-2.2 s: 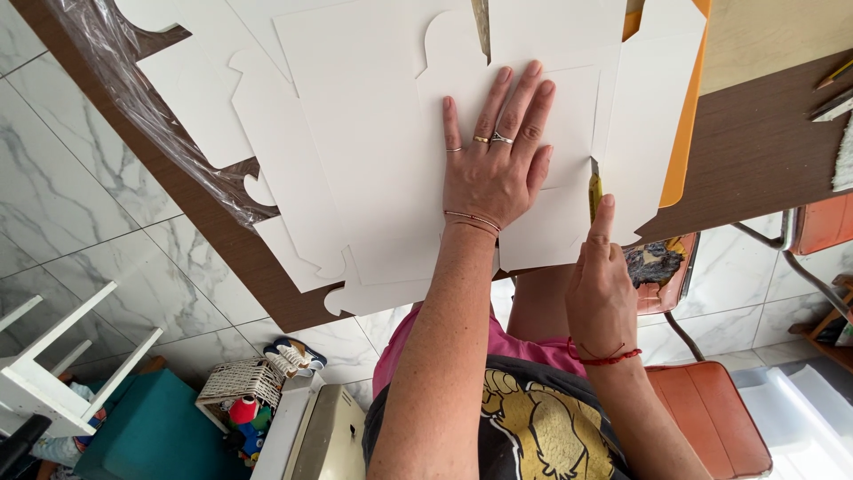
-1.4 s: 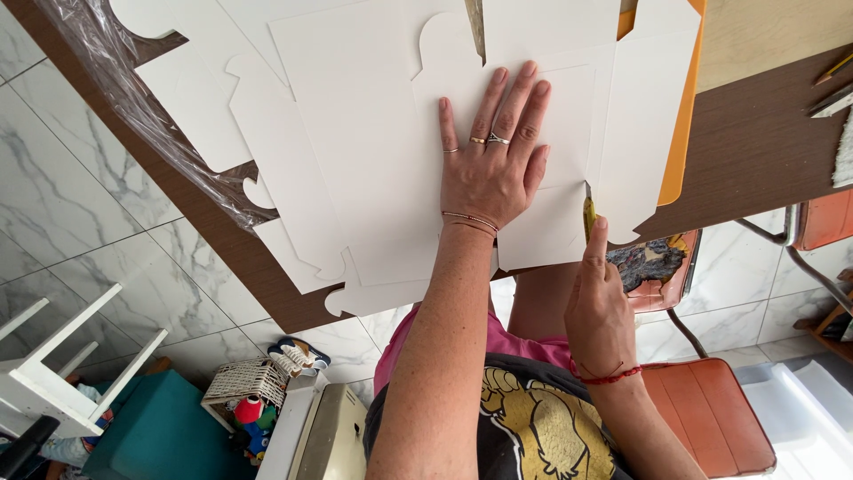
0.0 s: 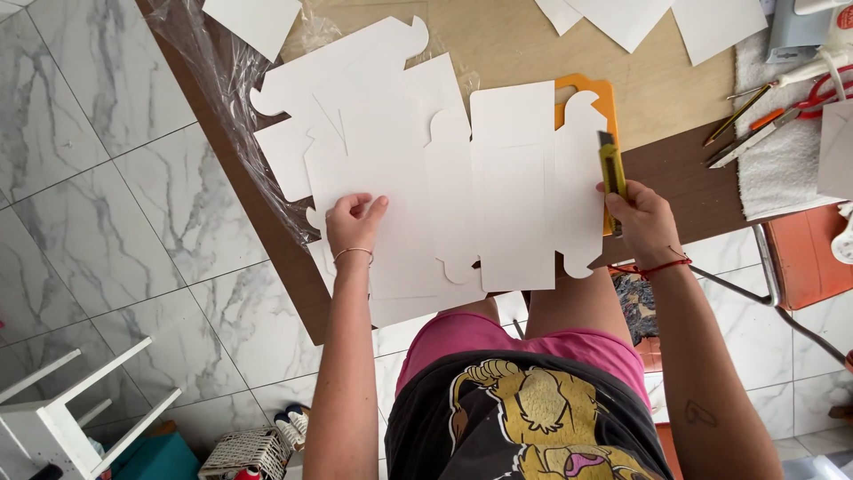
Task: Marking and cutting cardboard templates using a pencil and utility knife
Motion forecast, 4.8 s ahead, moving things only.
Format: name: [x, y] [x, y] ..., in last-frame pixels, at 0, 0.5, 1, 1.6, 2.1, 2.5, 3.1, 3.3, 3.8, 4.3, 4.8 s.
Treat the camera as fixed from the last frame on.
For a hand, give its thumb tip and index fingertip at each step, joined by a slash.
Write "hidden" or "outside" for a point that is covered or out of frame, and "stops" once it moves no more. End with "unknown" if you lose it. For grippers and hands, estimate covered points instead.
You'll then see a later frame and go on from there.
yellow utility knife: [612, 171] [618, 203] [572, 247] [568, 183] [567, 178] [566, 179] [567, 191] [568, 196] [569, 210] [569, 224] [570, 231]
white cardboard box template: [453, 200] [467, 198] [501, 130] stops
left hand: [386, 199]/[364, 199] [384, 188]/[359, 172] [514, 208]/[515, 174] [548, 218]/[525, 162] [549, 217]/[526, 162] [562, 232]/[530, 159] stops
right hand: [607, 195]/[603, 187] [618, 231]/[613, 221] [566, 273]/[562, 274] [573, 219]/[583, 181] [573, 216]/[581, 178] [572, 221]/[577, 183] [571, 231]/[576, 194] [572, 236]/[578, 198] [573, 249]/[578, 211] [573, 264]/[578, 227] [576, 271]/[579, 232]

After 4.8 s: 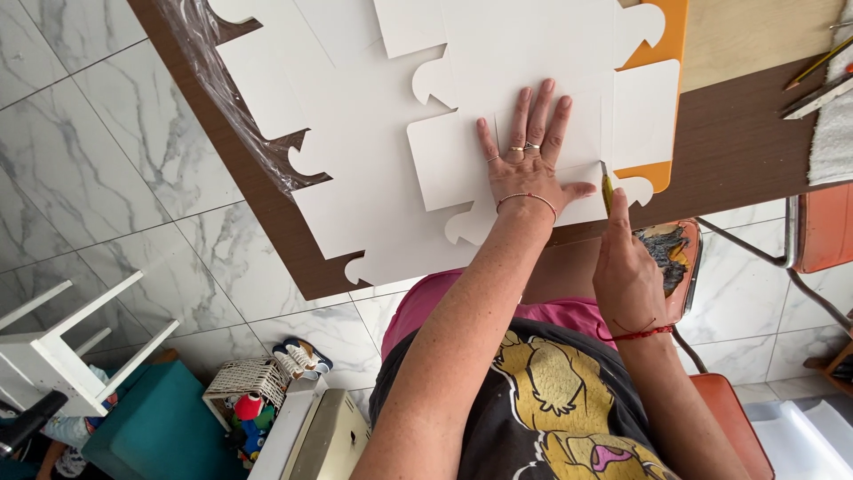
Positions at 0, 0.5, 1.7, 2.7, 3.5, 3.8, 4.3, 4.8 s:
yellow utility knife: [608, 192] [717, 176] [614, 227] [554, 127] [553, 131] [556, 134] [560, 151] [567, 166]
white cardboard box template: [526, 57] [533, 54] [533, 54] [602, 108] stops
left hand: [597, 189]/[567, 98] [556, 180]/[530, 110] [487, 56]/outside [546, 197]/[515, 104] [553, 197]/[514, 102] stops
right hand: [609, 240]/[620, 194] [690, 214]/[699, 193] [613, 261]/[610, 244] [575, 169]/[567, 129] [575, 180]/[564, 139] [578, 184]/[568, 144] [582, 199]/[571, 161] [585, 213]/[579, 176]

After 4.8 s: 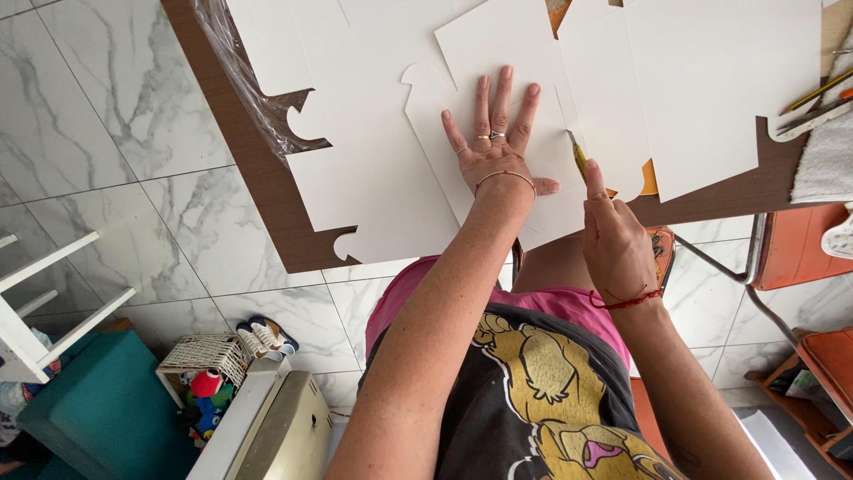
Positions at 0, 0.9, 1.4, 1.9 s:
yellow utility knife: [580, 157] [590, 190] [592, 199] [610, 215]
right hand: [591, 207]/[591, 168] [603, 240]/[602, 202] [605, 249]/[604, 211] [618, 254]/[629, 210]

